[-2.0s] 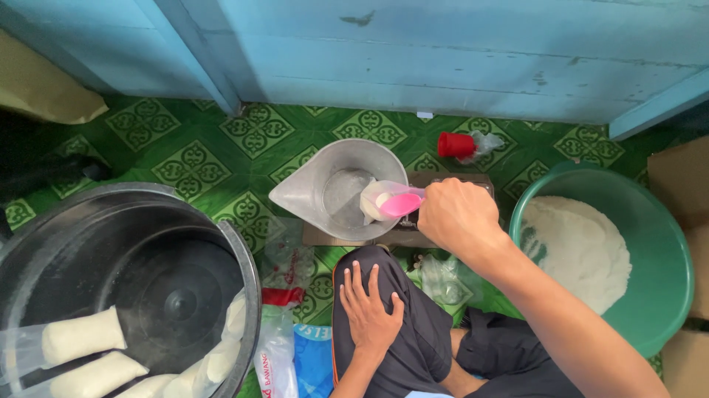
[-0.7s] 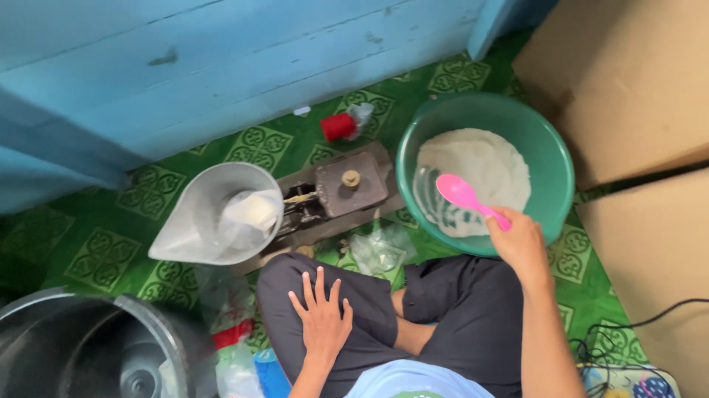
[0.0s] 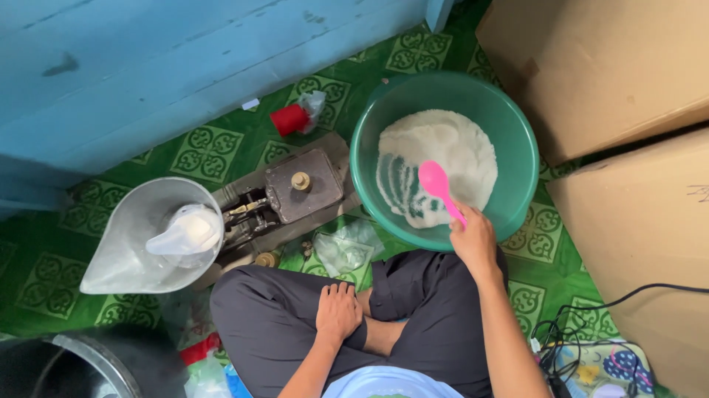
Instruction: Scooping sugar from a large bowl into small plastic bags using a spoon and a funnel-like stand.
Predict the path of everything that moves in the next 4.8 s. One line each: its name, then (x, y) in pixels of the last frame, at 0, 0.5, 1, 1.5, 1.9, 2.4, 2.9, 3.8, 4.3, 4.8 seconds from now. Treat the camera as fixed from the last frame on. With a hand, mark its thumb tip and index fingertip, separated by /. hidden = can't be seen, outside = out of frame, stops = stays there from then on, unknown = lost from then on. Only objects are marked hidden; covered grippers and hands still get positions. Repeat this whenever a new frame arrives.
pink plastic spoon: (442, 191) (411, 133) (400, 161) (410, 185) (394, 181) (432, 184) (394, 190) (170, 232) (159, 230) (167, 234)
left hand: (355, 299)/(350, 296) (361, 295)/(356, 297) (362, 294)/(357, 298) (361, 293)/(357, 297) (361, 293)/(356, 297) (359, 295)/(354, 299) (359, 293)/(355, 297) (365, 290)/(362, 295) (368, 286)/(365, 295) (362, 288)/(359, 294)
right hand: (458, 221)/(454, 198) (435, 167)/(421, 149) (428, 184)/(412, 170) (427, 207)/(419, 192) (407, 202)/(402, 191) (447, 213)/(441, 196) (420, 216)/(415, 196) (187, 227)/(196, 219) (178, 218)/(194, 226) (185, 226)/(198, 222)

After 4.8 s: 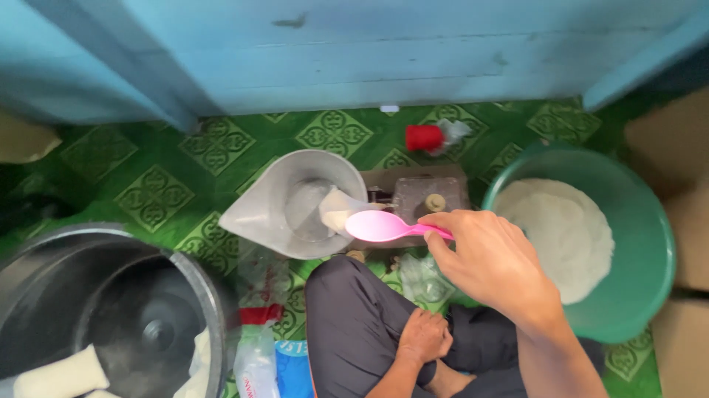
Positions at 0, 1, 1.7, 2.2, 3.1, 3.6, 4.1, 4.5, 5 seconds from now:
pink plastic spoon: (397, 228) (520, 265) (520, 270) (516, 230) (568, 254) (573, 258) (437, 265) (386, 232) (359, 222)
right hand: (435, 232)/(421, 226) (539, 278)/(531, 273) (542, 282)/(532, 279) (525, 245)/(519, 247) (580, 286)/(573, 277) (600, 291)/(596, 276) (475, 281)/(459, 269) (414, 235)/(409, 230) (392, 218)/(386, 219)

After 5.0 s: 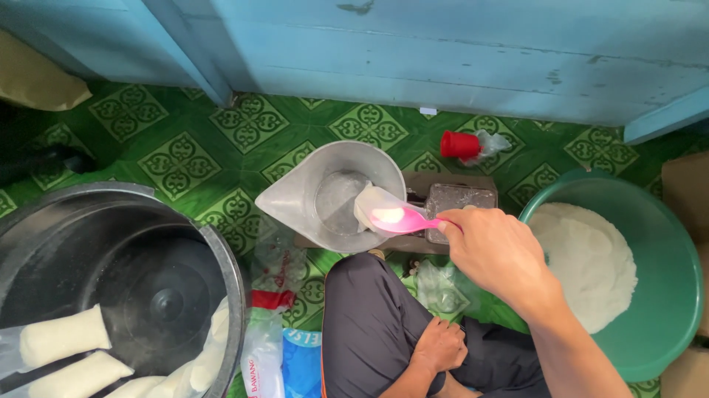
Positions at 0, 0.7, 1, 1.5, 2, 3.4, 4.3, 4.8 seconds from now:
pink plastic spoon: (413, 222) (453, 241) (528, 260) (604, 286) (565, 302) (539, 242) (601, 270) (613, 284)
left hand: (465, 340)/(456, 343) (460, 339)/(451, 345) (457, 339)/(449, 342) (455, 341)/(445, 347) (458, 341)/(446, 345) (447, 337)/(438, 340) stops
right hand: (453, 223)/(439, 223) (502, 247)/(480, 245) (581, 282)/(550, 272) (641, 317)/(616, 307) (589, 318)/(572, 317) (546, 266)/(539, 271) (611, 301)/(602, 295) (623, 320)/(611, 311)

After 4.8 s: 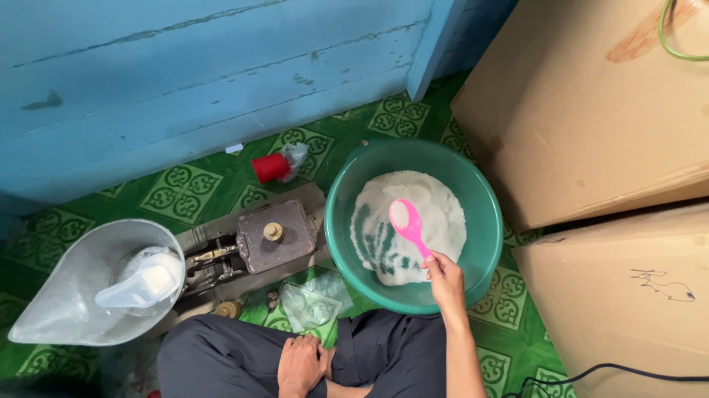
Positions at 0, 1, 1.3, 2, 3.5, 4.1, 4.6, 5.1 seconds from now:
pink plastic spoon: (412, 230) (293, 291) (178, 335) (62, 335) (74, 337) (402, 264) (443, 255) (448, 249)
left hand: (323, 347)/(317, 354) (326, 347)/(322, 352) (328, 347)/(324, 352) (335, 345)/(335, 346) (328, 346)/(324, 358) (327, 351)/(323, 355) (320, 348)/(317, 351) (313, 352)/(311, 351)
right hand: (429, 257)/(423, 253) (342, 302)/(340, 282) (248, 329)/(251, 306) (135, 313)/(156, 296) (150, 312)/(177, 306) (425, 292)/(418, 272) (449, 279)/(446, 276) (464, 263)/(459, 259)

